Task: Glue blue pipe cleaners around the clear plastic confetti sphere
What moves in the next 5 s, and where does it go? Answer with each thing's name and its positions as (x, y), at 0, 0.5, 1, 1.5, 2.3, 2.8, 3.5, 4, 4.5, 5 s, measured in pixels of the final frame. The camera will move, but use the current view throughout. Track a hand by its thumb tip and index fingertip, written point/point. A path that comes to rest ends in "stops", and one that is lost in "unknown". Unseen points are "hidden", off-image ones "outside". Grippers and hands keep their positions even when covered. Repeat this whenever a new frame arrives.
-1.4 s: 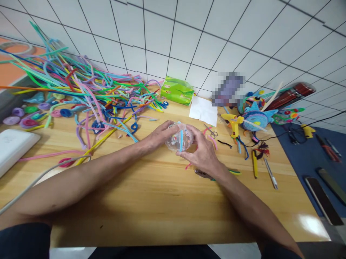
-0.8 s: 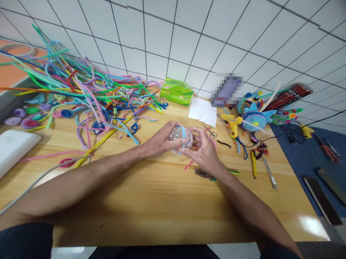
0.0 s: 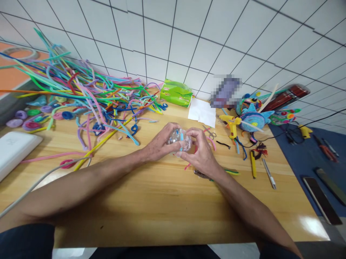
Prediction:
clear plastic confetti sphere with light blue stripe: (180, 141) (181, 143) (181, 143) (176, 135) (180, 134) (178, 132) (175, 137) (178, 138) stops
left hand: (183, 143)/(182, 131) (183, 145)/(185, 134) (183, 146)/(185, 137) (176, 118)/(176, 124) (186, 140)/(179, 122) (185, 145)/(180, 121) (183, 125)/(175, 128) (185, 139)/(177, 128) stops
right hand: (176, 152)/(186, 136) (178, 152)/(185, 133) (176, 156)/(182, 133) (175, 156)/(186, 121) (187, 143)/(181, 139) (183, 143)/(179, 145) (178, 150)/(182, 128) (180, 147)/(186, 136) stops

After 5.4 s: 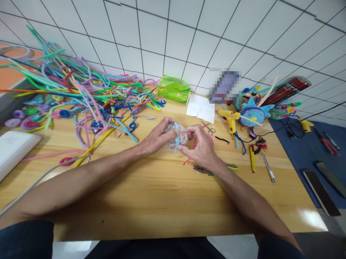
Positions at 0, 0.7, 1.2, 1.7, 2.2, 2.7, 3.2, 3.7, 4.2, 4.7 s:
left hand: (178, 132)/(175, 126) (177, 133)/(175, 124) (175, 130)/(175, 124) (178, 133)/(175, 123) (178, 135)/(177, 123) (179, 138)/(178, 125) (179, 141)/(181, 129) stops
right hand: (180, 145)/(184, 134) (179, 146)/(181, 136) (178, 146)/(180, 137) (180, 145)/(183, 134) (197, 125)/(196, 124) (197, 129)/(199, 118) (178, 148)/(179, 128) stops

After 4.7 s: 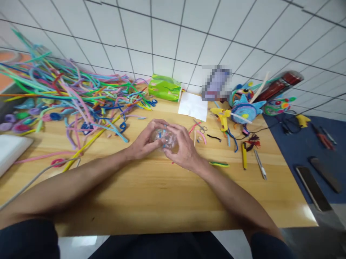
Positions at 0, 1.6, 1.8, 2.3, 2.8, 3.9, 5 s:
dark blue pipe cleaner: hidden hidden hidden outside (171, 57) (191, 119) (183, 127)
right hand: (165, 147)/(164, 126) (163, 145)/(170, 121) (163, 144)/(170, 121) (163, 144)/(170, 121) (167, 141)/(175, 116) (189, 127)/(189, 123) (216, 127)/(220, 131)

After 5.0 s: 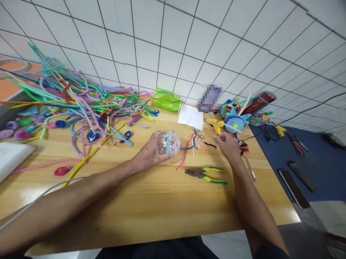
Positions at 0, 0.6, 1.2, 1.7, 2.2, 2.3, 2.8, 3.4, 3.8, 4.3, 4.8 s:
clear plastic confetti sphere with light blue stripe: (169, 144) (170, 140) (166, 136) stops
yellow hot glue gun: (216, 124) (219, 117) (193, 135) stops
left hand: (172, 154)/(166, 131) (173, 150)/(169, 128) (170, 145)/(167, 126) stops
right hand: (213, 136)/(216, 139) (214, 123)/(212, 122) (192, 145)/(193, 145) (191, 146)/(192, 146) (191, 144)/(194, 147) stops

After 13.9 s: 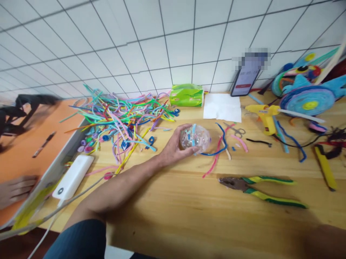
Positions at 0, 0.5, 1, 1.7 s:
clear plastic confetti sphere with light blue stripe: (195, 139) (192, 139) (187, 135) (191, 142)
dark blue pipe cleaner: (222, 146) (222, 146) (224, 132) (208, 108)
left hand: (197, 151)/(191, 126) (196, 150)/(191, 125) (190, 143)/(183, 120) (197, 153)/(193, 128)

